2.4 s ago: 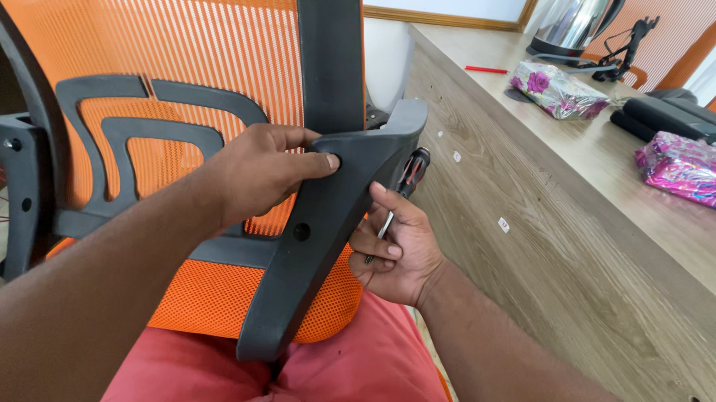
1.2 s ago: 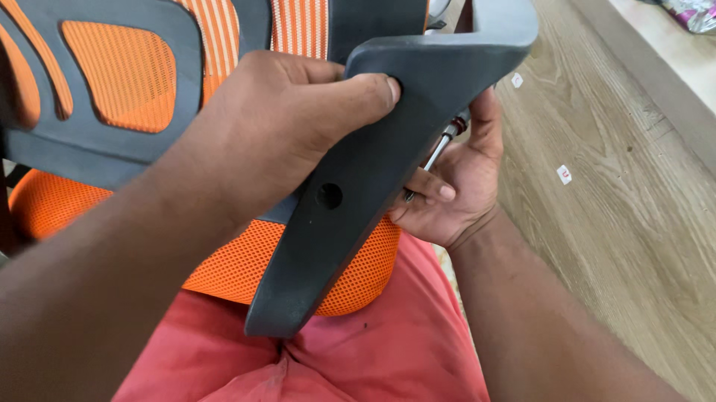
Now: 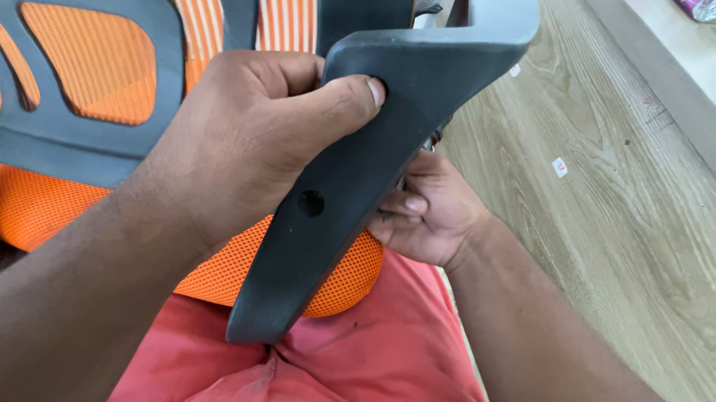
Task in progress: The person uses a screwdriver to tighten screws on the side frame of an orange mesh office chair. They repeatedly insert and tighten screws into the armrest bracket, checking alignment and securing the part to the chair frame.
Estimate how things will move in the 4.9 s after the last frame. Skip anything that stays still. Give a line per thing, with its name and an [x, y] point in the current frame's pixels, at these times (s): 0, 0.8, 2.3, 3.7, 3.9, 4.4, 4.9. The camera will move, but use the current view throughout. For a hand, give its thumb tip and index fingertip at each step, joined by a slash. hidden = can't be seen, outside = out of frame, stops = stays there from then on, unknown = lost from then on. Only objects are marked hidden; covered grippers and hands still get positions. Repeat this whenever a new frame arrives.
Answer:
red and black screwdriver: [434, 138] [456, 130] [477, 107] [478, 106] [489, 95] [476, 100] [477, 103]
black screw: hidden hidden [354, 80] [365, 82] [375, 85] [364, 91] [362, 86]
left hand: [365, 91]/[376, 127] [356, 88]/[348, 108] [349, 80]/[334, 101] [354, 101]/[345, 89] [357, 120]/[364, 82] [353, 111]/[320, 86] [362, 109]/[356, 89]
right hand: [390, 154]/[377, 163] [499, 97]/[403, 140] [464, 76]/[359, 139] [466, 76]/[392, 140] [477, 67]/[390, 133] [439, 67]/[380, 145] [443, 71]/[382, 148]

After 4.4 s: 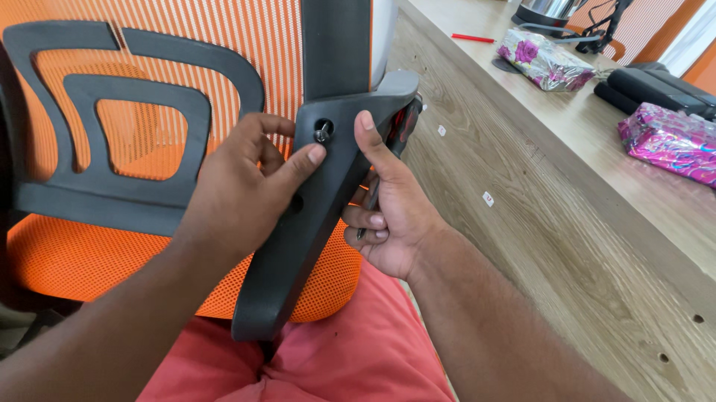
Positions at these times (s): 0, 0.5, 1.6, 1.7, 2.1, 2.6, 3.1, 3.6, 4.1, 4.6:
dark grey plastic armrest: [318, 199] [317, 200] [316, 190] [314, 188] [314, 188] [311, 192] [309, 185] [308, 191] [307, 193] [314, 197]
black screw: [322, 134] [320, 130] [323, 123] [320, 119] [321, 120] [321, 126] [318, 117] [319, 126] [316, 124] [324, 126]
left hand: [315, 148]/[290, 133] [321, 146]/[316, 132] [321, 122]/[302, 137] [320, 119]/[305, 135] [319, 126]/[304, 131] [324, 136]/[308, 129] [319, 124]/[304, 119] [317, 132]/[297, 124] [314, 131]/[300, 118] [323, 143]/[305, 124]
right hand: [371, 114]/[338, 172] [374, 116]/[340, 174] [372, 106]/[328, 169] [370, 105]/[327, 169] [367, 104]/[326, 170] [365, 112]/[335, 176] [352, 118]/[334, 177] [343, 146]/[342, 166] [329, 160]/[338, 171] [331, 161]/[342, 175]

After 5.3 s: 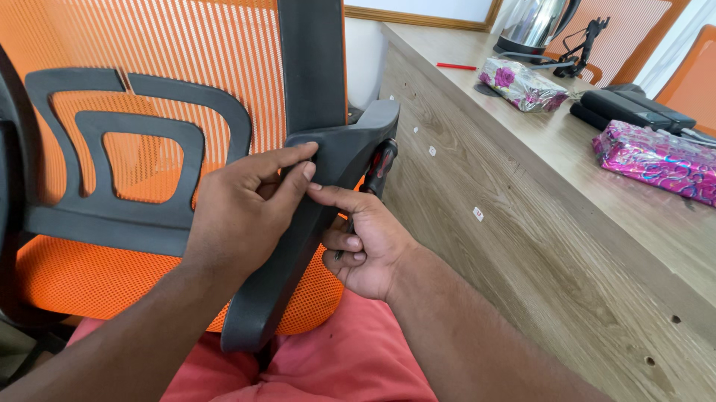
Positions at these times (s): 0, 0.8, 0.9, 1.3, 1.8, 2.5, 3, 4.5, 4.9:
left hand: [306, 172]/[308, 150] [306, 168]/[294, 150] [306, 170]/[292, 154] [309, 169]/[317, 156] [312, 169]/[292, 171] [303, 175]/[290, 170] [323, 165]/[294, 171] [320, 161]/[287, 172] [310, 170]/[282, 168]

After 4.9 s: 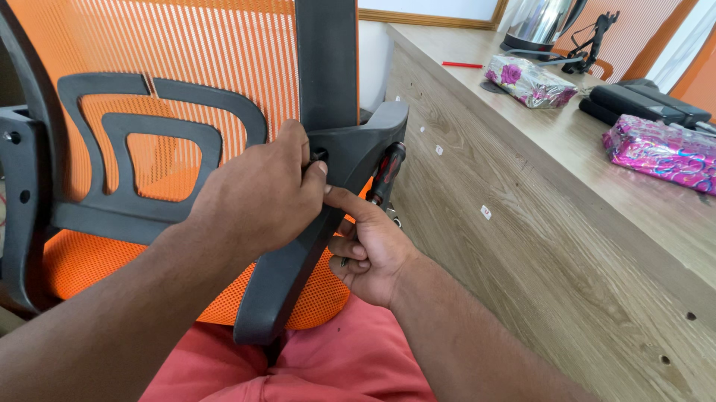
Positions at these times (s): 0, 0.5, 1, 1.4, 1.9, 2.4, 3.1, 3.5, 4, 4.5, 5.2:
dark grey plastic armrest: [314, 227] [316, 222] [317, 228] [312, 220] [309, 215] [309, 213] [314, 211] [314, 211] [315, 210] [315, 210] [310, 235]
left hand: [317, 168]/[290, 166] [324, 154]/[302, 177] [326, 161]/[298, 155] [323, 162]/[299, 182] [321, 173]/[287, 176] [318, 155]/[301, 159] [322, 154]/[299, 157] [314, 150]/[305, 151] [310, 148]/[293, 148] [296, 167]/[282, 162] [335, 207]/[270, 253]
right hand: [327, 190]/[330, 212] [326, 186]/[329, 210] [330, 191]/[324, 212] [324, 190]/[326, 211] [323, 188]/[339, 214] [324, 186]/[340, 214] [355, 170]/[347, 196] [354, 170]/[341, 198] [349, 160]/[336, 197] [352, 163]/[340, 198] [359, 169]/[349, 212]

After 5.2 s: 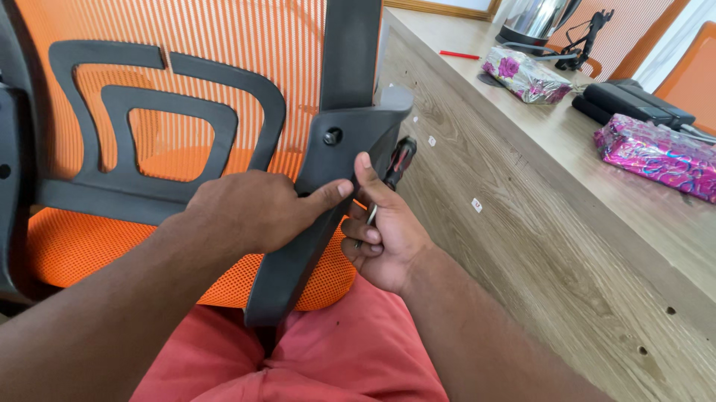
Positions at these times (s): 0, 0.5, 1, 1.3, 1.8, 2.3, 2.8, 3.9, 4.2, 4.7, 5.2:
red and black screwdriver: [397, 168] [423, 172] [445, 116] [420, 163] [365, 223] [387, 214] [372, 201] [367, 94] [338, 152] [210, 139] [264, 115]
dark grey plastic armrest: [319, 218] [321, 221] [313, 224] [311, 224] [309, 226] [312, 226] [309, 229] [306, 233] [307, 233] [310, 224] [309, 225]
left hand: [346, 190]/[276, 235] [346, 191]/[274, 233] [344, 194]/[270, 232] [339, 192]/[272, 227] [338, 195]/[274, 231] [338, 191]/[276, 226] [335, 194]/[276, 232] [342, 193]/[275, 235] [340, 197]/[283, 221] [341, 193]/[278, 225] [344, 192]/[275, 235]
right hand: [372, 152]/[358, 196] [401, 174]/[371, 188] [397, 99]/[369, 139] [345, 137]/[346, 144] [330, 146]/[343, 148] [345, 148]/[359, 147] [332, 148]/[352, 151] [313, 122]/[340, 145] [298, 148]/[317, 141] [279, 155]/[313, 137] [284, 139]/[324, 130]

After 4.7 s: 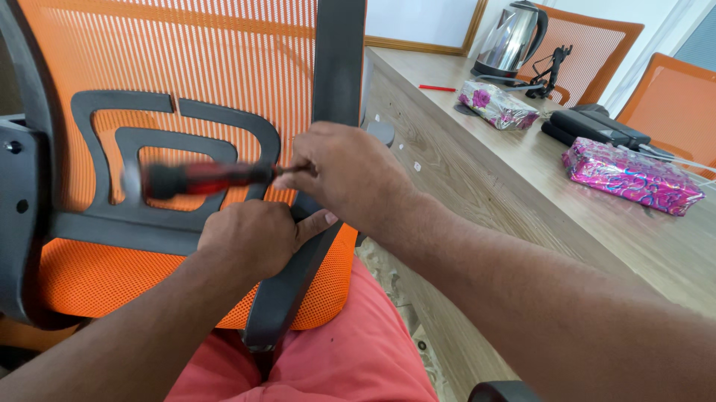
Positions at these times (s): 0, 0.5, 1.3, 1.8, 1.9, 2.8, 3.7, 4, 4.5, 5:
red and black screwdriver: [218, 176] [264, 155] [411, 184] [403, 173] [372, 169] [366, 165] [374, 165] [377, 167] [377, 169] [380, 173]
dark grey plastic armrest: [303, 248] [302, 249] [308, 240] [306, 241] [305, 243] [306, 238] [305, 235] [311, 232] [306, 237] [307, 224]
left hand: [331, 220]/[274, 250] [333, 218]/[272, 260] [334, 214]/[273, 251] [332, 217]/[270, 254] [331, 217]/[270, 255] [325, 183]/[302, 193] [320, 162]/[299, 168] [325, 167]/[304, 172] [327, 166]/[306, 173] [321, 167]/[305, 178]
right hand: [277, 188]/[306, 172] [281, 174]/[315, 166] [361, 184]/[378, 180] [355, 178]/[338, 175] [336, 178]/[332, 181] [333, 177]/[339, 170] [331, 184]/[332, 177] [333, 184]/[331, 176] [333, 182]/[339, 175] [338, 185]/[324, 178]

